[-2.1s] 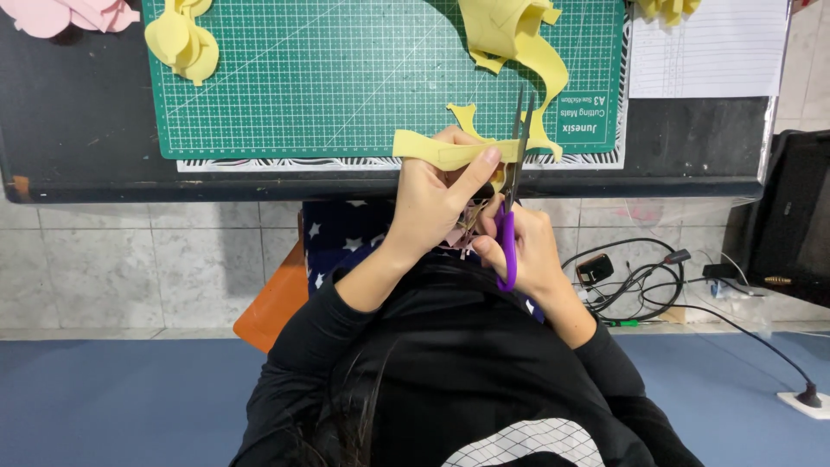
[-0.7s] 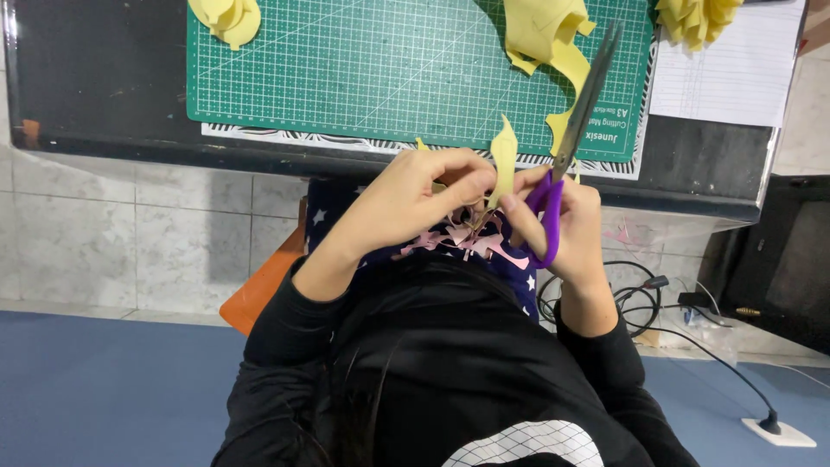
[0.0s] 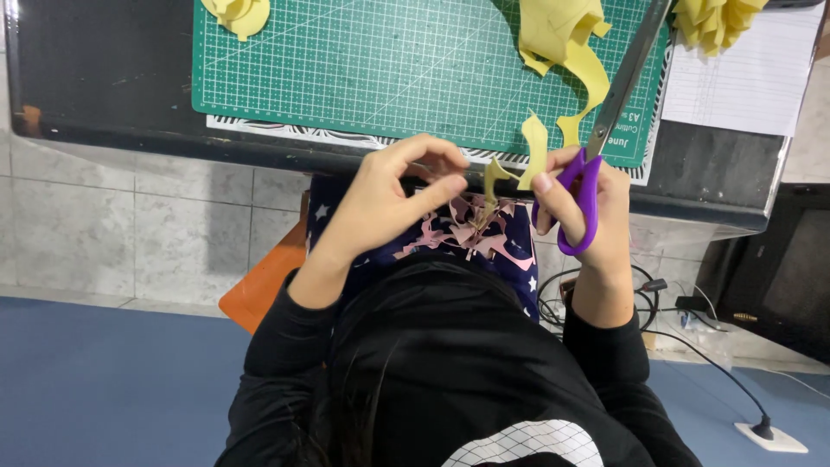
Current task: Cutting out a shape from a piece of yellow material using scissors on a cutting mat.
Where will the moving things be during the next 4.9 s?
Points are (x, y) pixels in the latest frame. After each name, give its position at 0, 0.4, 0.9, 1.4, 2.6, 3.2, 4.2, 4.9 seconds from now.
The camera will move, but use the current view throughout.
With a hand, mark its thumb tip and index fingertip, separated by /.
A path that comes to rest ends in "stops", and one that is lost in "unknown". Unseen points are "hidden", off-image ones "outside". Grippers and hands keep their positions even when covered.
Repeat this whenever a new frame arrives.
purple-handled scissors: (593, 149) (569, 151) (520, 231) (511, 221) (516, 223) stops
small yellow felt strip: (534, 153) (517, 138) (490, 130) (504, 120) (508, 117) (507, 117) (509, 121) (515, 126)
left hand: (467, 187)/(468, 163) (505, 178)/(505, 171) (491, 150)/(489, 154) (499, 168)/(497, 168) (502, 168)/(501, 170) (503, 166)/(502, 167) (502, 155)/(501, 157) (506, 156)/(506, 159)
right hand: (539, 177)/(539, 178) (515, 180)/(518, 175) (489, 282)/(500, 259) (480, 274)/(491, 251) (477, 270)/(497, 257) (477, 270)/(497, 259) (477, 263)/(500, 258) (478, 262)/(499, 252)

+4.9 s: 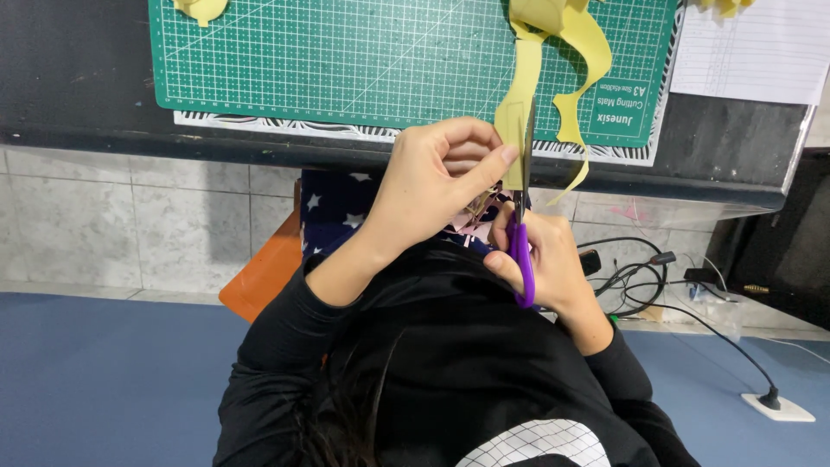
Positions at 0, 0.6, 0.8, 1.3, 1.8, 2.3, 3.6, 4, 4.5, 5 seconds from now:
small yellow felt strip: (515, 119) (513, 123) (516, 126) (515, 128) (522, 132) (524, 139) (523, 149) (528, 156) (526, 159) (524, 167)
left hand: (505, 153)/(505, 155) (503, 142)/(508, 138) (507, 146)/(510, 142) (508, 149)/(509, 145) (512, 151)/(513, 148) (514, 160)/(516, 158) (516, 153)/(516, 155) (518, 158)/(519, 160) (518, 157)/(518, 157) (520, 164)/(521, 162)

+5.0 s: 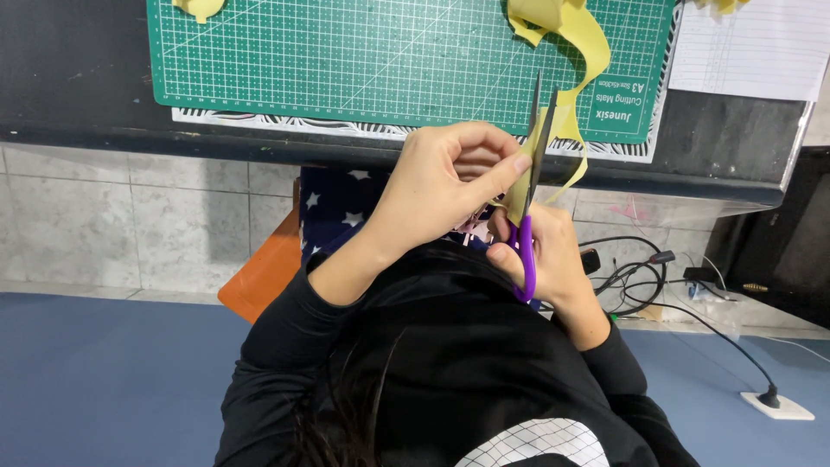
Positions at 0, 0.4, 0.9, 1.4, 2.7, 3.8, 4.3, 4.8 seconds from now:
purple-handled scissors: (528, 208) (531, 208) (530, 205) (531, 207) (532, 215) (572, 155) (596, 143) (614, 133)
small yellow felt strip: (524, 166) (529, 169) (527, 169) (515, 160) (517, 170) (501, 119) (520, 176) (519, 120)
left hand: (519, 163)/(520, 161) (523, 167)/(523, 166) (525, 172)/(526, 165) (509, 161)/(511, 162) (508, 176)/(517, 177) (523, 134)/(496, 107) (523, 197)/(547, 128) (480, 86)/(478, 43)
right hand: (482, 256)/(503, 244) (483, 261)/(503, 241) (488, 255)/(505, 243) (495, 275)/(508, 246) (499, 279)/(513, 256) (541, 178)/(542, 141) (530, 189)/(563, 175) (534, 157)/(576, 155)

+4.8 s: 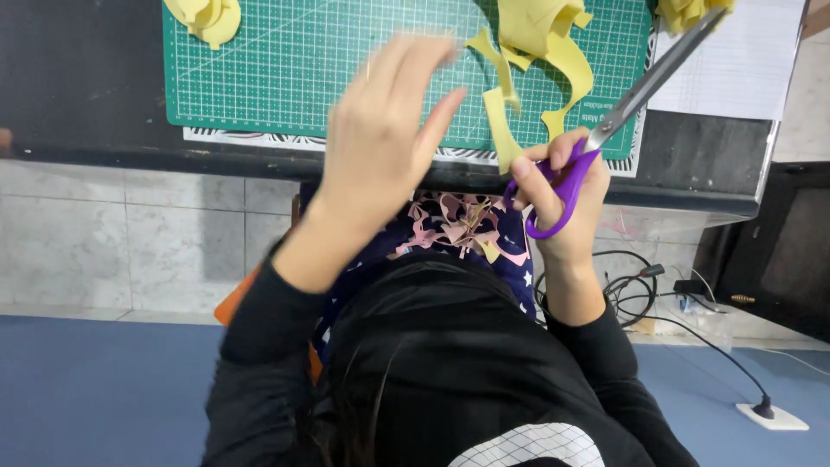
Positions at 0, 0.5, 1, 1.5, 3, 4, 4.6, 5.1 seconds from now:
purple-handled scissors: (590, 143) (553, 161) (498, 239) (491, 229) stops
small yellow felt strip: (502, 132) (472, 145) (470, 145) (476, 151) (478, 156) (478, 160) (482, 166) (481, 168)
scalloped yellow felt offcut: (498, 65) (476, 80) (469, 75) (473, 78) (475, 83) (474, 85) (477, 89) (477, 93)
left hand: (463, 100)/(459, 61) (468, 176)/(468, 168) (469, 168)/(470, 165) (471, 178)/(473, 175) (474, 175)/(474, 172) (471, 163)/(472, 158) (476, 168)/(477, 163) (475, 163)/(475, 156)
right hand: (518, 167)/(556, 164) (488, 181)/(521, 179) (474, 292)/(489, 274) (460, 276)/(476, 254) (462, 274)/(483, 262) (461, 271)/(486, 264) (461, 268)/(483, 258) (460, 264)/(485, 262)

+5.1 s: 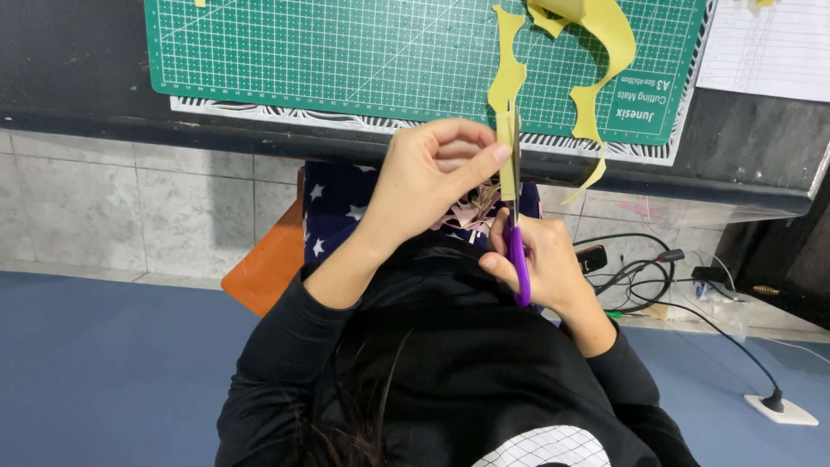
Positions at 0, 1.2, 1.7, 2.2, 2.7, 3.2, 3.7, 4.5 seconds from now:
purple-handled scissors: (515, 217) (512, 211) (518, 210) (519, 208) (517, 205) (593, 200) (552, 135) (606, 221)
small yellow felt strip: (506, 157) (505, 171) (512, 182) (511, 193) (506, 197) (404, 171) (314, 127) hidden
scalloped yellow felt offcut: (507, 71) (507, 75) (511, 88) (508, 101) (505, 101) (505, 103) (507, 107) hidden
left hand: (501, 152)/(500, 143) (503, 146)/(502, 142) (507, 157)/(506, 153) (509, 167)/(508, 165) (500, 171)/(498, 166) (395, 156)/(396, 147) (296, 120)/(291, 104) outside
right hand: (475, 258)/(501, 255) (473, 259)/(500, 252) (477, 255)/(501, 247) (479, 256)/(503, 244) (478, 251)/(506, 256) (527, 229)/(551, 232) (502, 169)/(526, 86) (544, 256)/(571, 241)

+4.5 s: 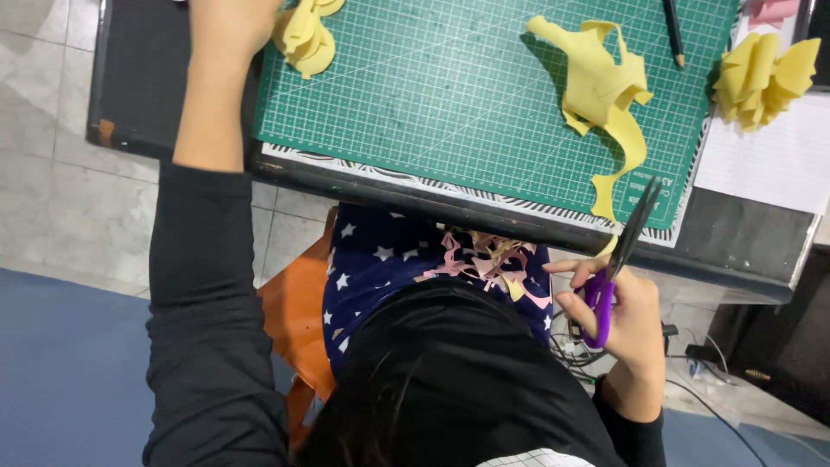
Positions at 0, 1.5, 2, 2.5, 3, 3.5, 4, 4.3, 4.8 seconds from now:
purple-handled scissors: (611, 272) (697, 183) (723, 169) (601, 170) (607, 170) (608, 178) (534, 275) (527, 245) (520, 243)
large ragged yellow felt piece: (599, 80) (589, 109) (559, 143) (570, 124) (557, 134) (559, 140) (565, 117) (557, 135) (545, 135)
left hand: (283, 4)/outside (574, 74)/(563, 56) (549, 105)/(543, 96) (582, 89)/(576, 93) (475, 103)/(477, 76) (514, 189)/(515, 188) (517, 167)/(519, 162) (517, 188)/(520, 187) (510, 192)/(513, 193)
right hand: (554, 300)/(579, 289) (607, 199)/(644, 190) (633, 170)/(670, 169) (537, 211)/(571, 201) (543, 199)/(580, 192) (537, 201)/(571, 200) (517, 325)/(519, 314) (508, 288)/(498, 283) (502, 289)/(494, 283)

